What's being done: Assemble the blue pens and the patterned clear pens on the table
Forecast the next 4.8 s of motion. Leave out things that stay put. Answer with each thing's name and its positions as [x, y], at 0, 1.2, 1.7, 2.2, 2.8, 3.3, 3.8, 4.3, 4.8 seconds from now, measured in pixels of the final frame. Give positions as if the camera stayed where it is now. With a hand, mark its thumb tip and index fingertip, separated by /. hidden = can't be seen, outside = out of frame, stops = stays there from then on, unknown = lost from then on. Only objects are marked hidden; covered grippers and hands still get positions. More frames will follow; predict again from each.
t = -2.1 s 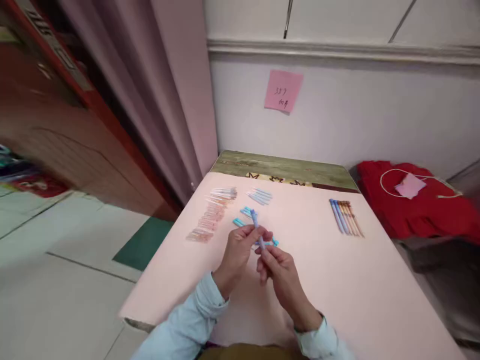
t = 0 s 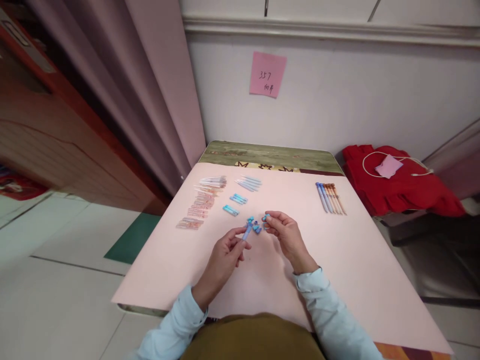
periwinkle blue pen: [246, 236] [254, 243] [253, 242] [255, 246] [251, 237] [252, 245] [252, 246] [247, 245] [242, 247]
turquoise pen topper: [265, 218] [262, 233] [261, 233] [260, 237] [243, 207] [247, 223] [247, 225] [240, 223] [238, 220]
left hand: [247, 241]/[248, 230] [254, 245]/[257, 247] [252, 246]/[255, 246] [254, 249]/[255, 252] [248, 229]/[252, 227] [246, 218]/[245, 214] [247, 222]/[248, 223] [241, 222]/[242, 221] [235, 223]/[234, 223]
right hand: [268, 218]/[267, 214] [260, 240]/[260, 229] [262, 237]/[259, 230] [259, 242]/[262, 237] [255, 251]/[258, 251] [252, 263]/[256, 264] [255, 262]/[256, 265] [251, 264]/[251, 266] [247, 266]/[248, 269]

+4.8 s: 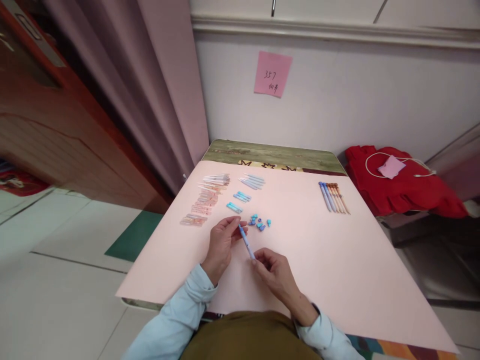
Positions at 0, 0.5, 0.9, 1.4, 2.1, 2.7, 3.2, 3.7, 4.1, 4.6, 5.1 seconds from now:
periwinkle blue pen: [247, 243] [254, 242] [264, 237] [241, 233] [253, 236] [259, 237] [262, 239] [271, 234] [259, 222] [266, 226] [287, 214]
periwinkle blue pen topper: hidden hidden hidden [261, 226] [276, 217] [274, 219] [272, 224] [276, 218] [251, 197] [259, 200] [283, 191]
left hand: [241, 219]/[239, 219] [242, 210]/[239, 208] [248, 215]/[251, 210] [245, 230]/[247, 228] [250, 245]/[252, 244] [255, 247]/[256, 243] [257, 247]/[259, 244] [271, 244]/[271, 242] [265, 225]/[264, 223] [264, 215]/[255, 195] [272, 201]/[263, 180]
right hand: [252, 262]/[253, 264] [257, 258]/[257, 261] [264, 247]/[263, 250] [261, 233]/[263, 229] [278, 220]/[276, 214] [277, 219]/[272, 216] [274, 225]/[270, 222] [279, 217]/[272, 214] [268, 238]/[270, 231] [269, 245]/[270, 245] [291, 233]/[290, 234]

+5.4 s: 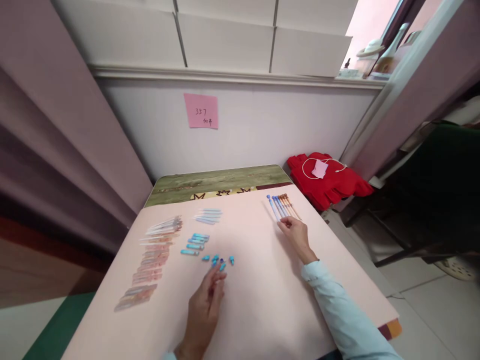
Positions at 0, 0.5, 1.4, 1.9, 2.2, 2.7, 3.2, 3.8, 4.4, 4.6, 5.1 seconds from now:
pale blue pen barrel: [206, 222] [206, 222] [206, 222] [206, 222] [206, 222] [206, 222] [206, 222] [206, 222] [206, 222] [206, 223] [200, 268]
left hand: [220, 277]/[219, 261] [225, 297]/[226, 275] [181, 245]/[181, 237] [179, 243]/[183, 239] [187, 242]/[192, 235] [186, 241]/[191, 236] [177, 272]/[182, 265] [179, 278]/[182, 272] [180, 278]/[183, 273] [180, 279]/[183, 273] [183, 260]/[196, 256]
right hand: [279, 224]/[279, 225] [282, 218]/[280, 218] [250, 227]/[252, 229] [216, 239]/[216, 241] [209, 239]/[208, 235] [217, 226]/[217, 226] [218, 222]/[218, 223] [222, 223]/[221, 223] [213, 225]/[214, 225] [214, 224]/[214, 226] [208, 276]/[211, 281]

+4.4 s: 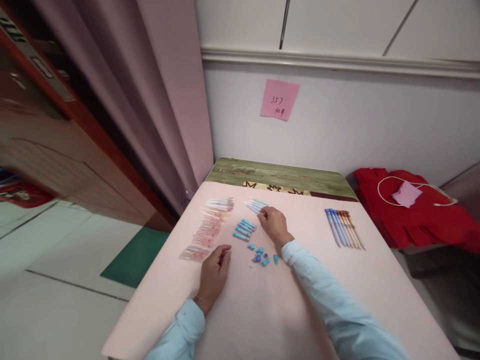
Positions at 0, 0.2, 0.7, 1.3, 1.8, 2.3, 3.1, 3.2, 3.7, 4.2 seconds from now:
pale blue pen barrel: [255, 211] [255, 211] [255, 256] [235, 260] [253, 273] [237, 252] [228, 244] [228, 244] [226, 242] [238, 245]
turquoise pen tube: hidden hidden hidden [245, 233] [245, 233] [245, 233] [245, 233] [244, 233] [248, 230] [253, 256]
white pen refill: hidden hidden [248, 237] [233, 246] [259, 260] [235, 239] [225, 234] [225, 233] [223, 232] [237, 237]
left hand: [230, 254]/[232, 250] [229, 255]/[232, 250] [244, 243]/[252, 242] [237, 250]/[237, 244] [258, 262]/[260, 265] [235, 239]/[241, 240] [226, 234]/[231, 235] [225, 234]/[232, 235] [234, 239]/[236, 235] [248, 246]/[251, 243]
right hand: [261, 215]/[261, 215] [263, 215]/[262, 216] [262, 268]/[261, 273] [296, 260]/[293, 259] [281, 244]/[279, 245] [267, 228]/[266, 231] [256, 232]/[253, 231] [254, 232]/[252, 232] [254, 236]/[254, 238] [256, 261]/[257, 262]

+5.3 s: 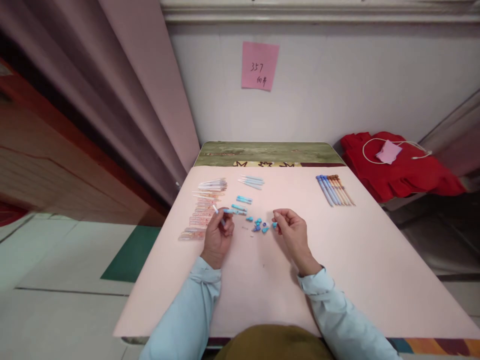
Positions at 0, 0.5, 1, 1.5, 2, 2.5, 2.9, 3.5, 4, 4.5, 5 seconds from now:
pale blue pen barrel: [221, 219] [231, 222] [236, 221] [229, 220] [221, 217] [220, 218] hidden hidden hidden [238, 231] [240, 233]
turquoise pen tube: [232, 211] [245, 221] [251, 225] [240, 218] [232, 215] [228, 216] [232, 217] [238, 219] [237, 219] [244, 222] [245, 223]
white pen refill: [215, 209] [227, 214] [234, 212] [226, 213] [217, 210] [214, 210] [220, 213] [227, 213] [225, 212] [233, 218] [232, 214]
left hand: [224, 211]/[226, 212] [239, 215]/[240, 216] [249, 224]/[247, 220] [238, 214]/[238, 215] [229, 210]/[231, 211] [225, 211]/[229, 211] [229, 212]/[231, 216] [235, 214]/[238, 216] [233, 213]/[236, 217] [241, 219]/[245, 221] [244, 219]/[243, 229]
right hand: [274, 212]/[274, 214] [263, 221]/[262, 221] [255, 227]/[254, 231] [259, 221]/[260, 224] [261, 231]/[259, 231] [242, 252]/[245, 252] [266, 254]/[263, 257] [263, 246]/[256, 239] [259, 241]/[261, 241] [263, 230]/[260, 226] [253, 227]/[248, 224]

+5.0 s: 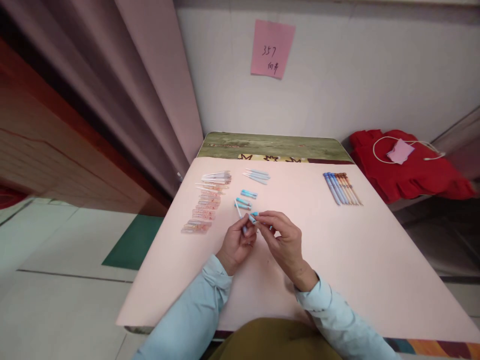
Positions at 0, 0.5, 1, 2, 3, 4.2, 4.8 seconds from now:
pale blue pen barrel: [245, 228] [246, 230] [234, 222] [244, 228] stops
turquoise pen tube: [252, 219] [255, 221] [241, 212] [257, 221] [260, 222] [258, 222] [261, 218]
white pen refill: [238, 208] [234, 195] stops
left hand: [249, 214]/[248, 224] [253, 215]/[254, 223] [239, 209]/[241, 211] [254, 215]/[256, 218] [256, 216]/[255, 221] [255, 217]/[254, 224] [256, 216]/[258, 223]
right hand: [261, 223]/[256, 219] [261, 226]/[260, 224] [278, 217]/[276, 215] [266, 227]/[266, 228] [267, 227]/[269, 231] [262, 226]/[258, 220] [271, 222]/[271, 217]

